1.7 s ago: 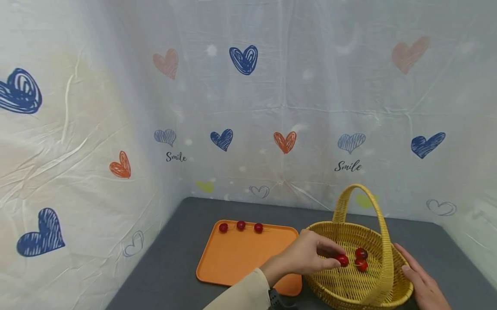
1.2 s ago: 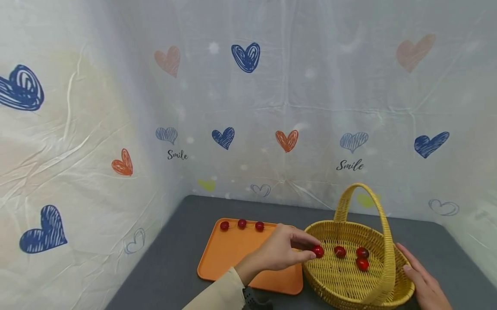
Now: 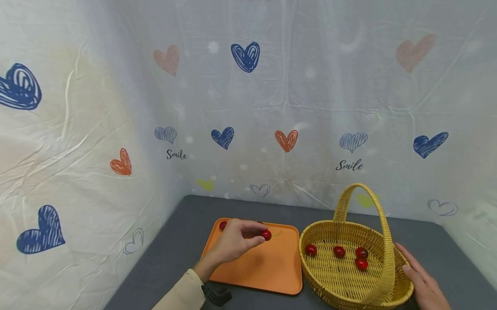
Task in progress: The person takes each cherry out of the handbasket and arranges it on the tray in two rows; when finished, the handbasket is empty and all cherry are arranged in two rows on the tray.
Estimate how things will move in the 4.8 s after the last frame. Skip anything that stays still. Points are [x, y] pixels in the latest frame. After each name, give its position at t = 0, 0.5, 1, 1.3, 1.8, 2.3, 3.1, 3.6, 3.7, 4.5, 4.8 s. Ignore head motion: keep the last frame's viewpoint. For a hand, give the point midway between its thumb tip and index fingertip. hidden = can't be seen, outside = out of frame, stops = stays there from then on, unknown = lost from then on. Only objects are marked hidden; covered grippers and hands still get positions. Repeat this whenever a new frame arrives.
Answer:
red cherry: [266, 235] [264, 229] [274, 228] [279, 228] [282, 228] [281, 230] stops
left hand: [266, 236] [264, 231] [274, 229] [279, 228] [283, 230] [283, 232] [283, 233] [284, 228] [284, 227] [272, 237] [277, 238]

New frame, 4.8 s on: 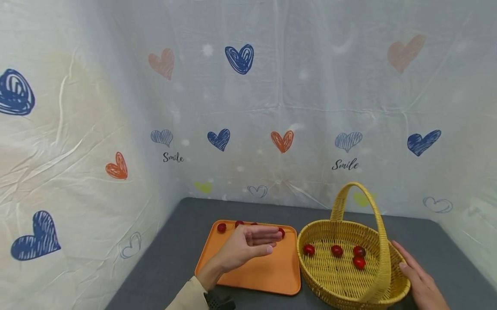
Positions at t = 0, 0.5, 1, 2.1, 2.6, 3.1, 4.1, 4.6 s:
red cherry: [336, 251] [336, 251] [336, 251] [336, 251] [336, 251] [339, 252] [344, 261] [315, 260]
left hand: [274, 239] [295, 239] [317, 243] [342, 246] [346, 248] [340, 260] [347, 262] [314, 258]

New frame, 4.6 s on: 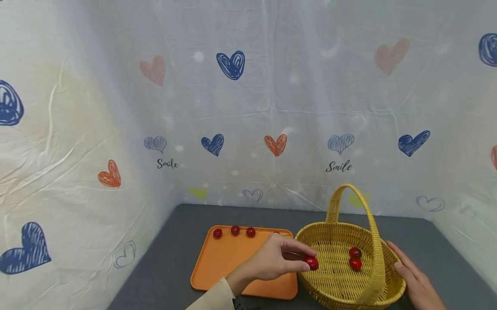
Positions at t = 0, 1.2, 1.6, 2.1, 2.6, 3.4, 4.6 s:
red cherry: [311, 263] [213, 264] [209, 268] [205, 268] [203, 268] hidden [202, 267]
left hand: [310, 261] [214, 264] [212, 270] [208, 269] [207, 264] [233, 253] [322, 246]

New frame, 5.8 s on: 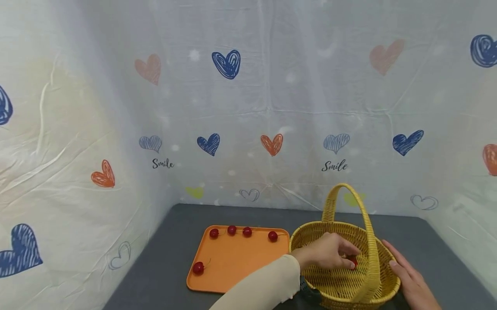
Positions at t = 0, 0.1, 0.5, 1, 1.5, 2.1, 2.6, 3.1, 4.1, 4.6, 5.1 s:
bright red cherry: [352, 262] [352, 262] [350, 268] [347, 269] [332, 264] [280, 270] [238, 265] [225, 262] [222, 268] stops
left hand: [357, 261] [357, 263] [354, 271] [351, 271] [333, 264] [280, 267] [237, 264] [227, 265] [226, 270] [244, 263] [272, 250]

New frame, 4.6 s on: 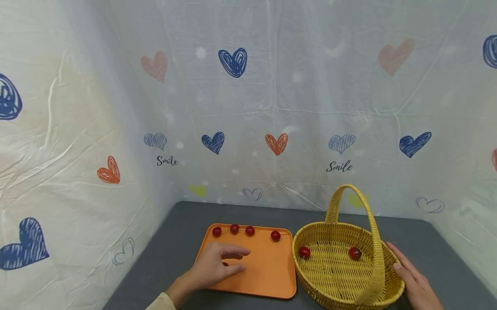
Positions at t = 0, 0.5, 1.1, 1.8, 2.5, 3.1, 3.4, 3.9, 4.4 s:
red cherry: [304, 252] [304, 252] [304, 252] hidden hidden hidden [319, 255] stops
left hand: [247, 261] [275, 250] [308, 247] [324, 252] [311, 255] [312, 256] [318, 267] [326, 265] [322, 260]

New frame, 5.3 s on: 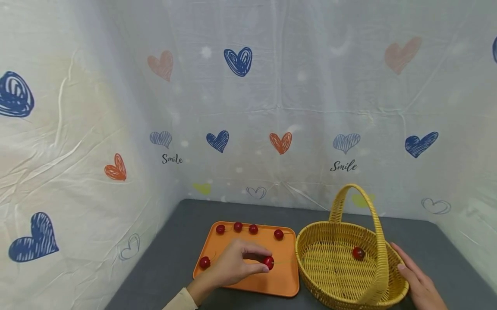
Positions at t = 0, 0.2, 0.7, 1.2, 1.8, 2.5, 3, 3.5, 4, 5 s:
red cherry: [268, 263] [259, 265] [251, 266] [250, 268] [249, 266] [249, 266] [249, 266] [249, 266] [249, 266] hidden
left hand: [271, 263] [261, 265] [254, 269] [254, 272] [258, 263] [310, 245] [348, 242] [364, 247] [368, 253] [360, 265]

